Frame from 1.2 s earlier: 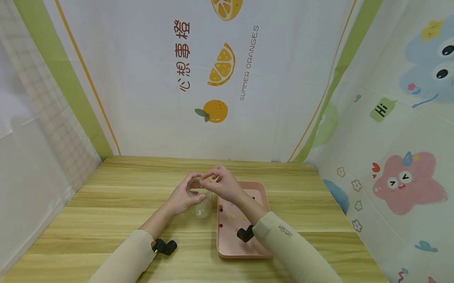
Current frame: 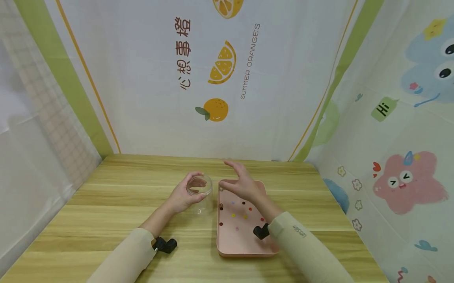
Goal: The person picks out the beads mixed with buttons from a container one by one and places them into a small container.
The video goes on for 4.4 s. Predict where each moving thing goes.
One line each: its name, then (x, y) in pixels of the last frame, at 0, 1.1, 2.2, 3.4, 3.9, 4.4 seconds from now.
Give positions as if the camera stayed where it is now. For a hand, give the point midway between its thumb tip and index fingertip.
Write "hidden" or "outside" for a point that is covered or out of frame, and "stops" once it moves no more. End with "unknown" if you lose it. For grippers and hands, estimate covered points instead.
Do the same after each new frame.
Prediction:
right hand: (217, 173) (224, 198) (221, 204) (219, 207) (220, 205) (222, 204)

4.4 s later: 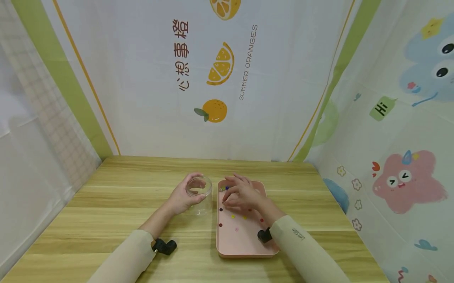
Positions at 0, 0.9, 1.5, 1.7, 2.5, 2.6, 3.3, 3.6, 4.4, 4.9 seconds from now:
small translucent pinkish bead: (223, 202) (224, 196) (225, 189) (226, 186) (227, 176) (227, 174) (219, 172) (215, 171) (204, 177) (201, 180)
right hand: (222, 205) (221, 199) (223, 191) (223, 187) (225, 177) (225, 176) (217, 174) (213, 174) (200, 179) (198, 182)

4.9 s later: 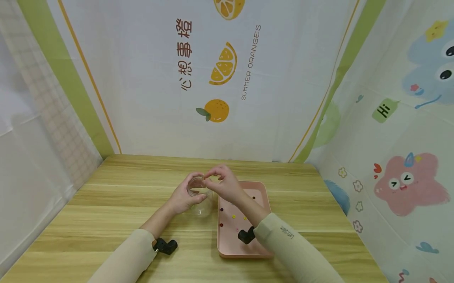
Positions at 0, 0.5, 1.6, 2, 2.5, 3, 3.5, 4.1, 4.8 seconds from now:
right hand: (199, 181) (203, 173) (223, 176) (229, 180) (232, 184) (230, 185) stops

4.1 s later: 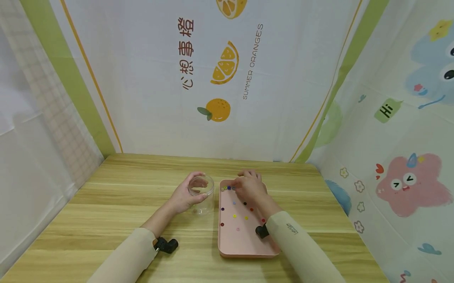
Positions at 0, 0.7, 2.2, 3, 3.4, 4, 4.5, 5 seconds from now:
small pale blue bead: (233, 188) (233, 188) (234, 182) (232, 176) (228, 172) (220, 170) (213, 169) (206, 173)
right hand: (230, 188) (230, 188) (231, 184) (229, 177) (225, 174) (217, 172) (210, 171) (203, 174)

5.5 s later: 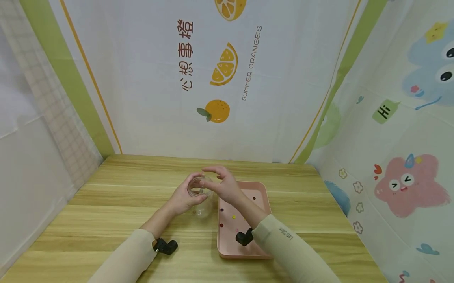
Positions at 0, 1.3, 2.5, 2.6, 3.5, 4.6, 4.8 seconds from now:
right hand: (198, 176) (222, 173) (234, 178) (234, 180) (230, 187) (227, 189) (226, 189)

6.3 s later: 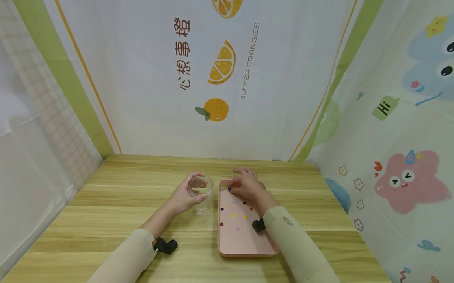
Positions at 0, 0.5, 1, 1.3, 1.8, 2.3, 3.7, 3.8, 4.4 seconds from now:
small dark blue bead: (229, 189) (229, 189) (229, 184) (229, 179) (230, 177) (229, 173) (206, 174) (204, 174) (203, 186)
right hand: (226, 189) (225, 189) (226, 185) (226, 182) (227, 179) (225, 176) (203, 176) (201, 177) (198, 177)

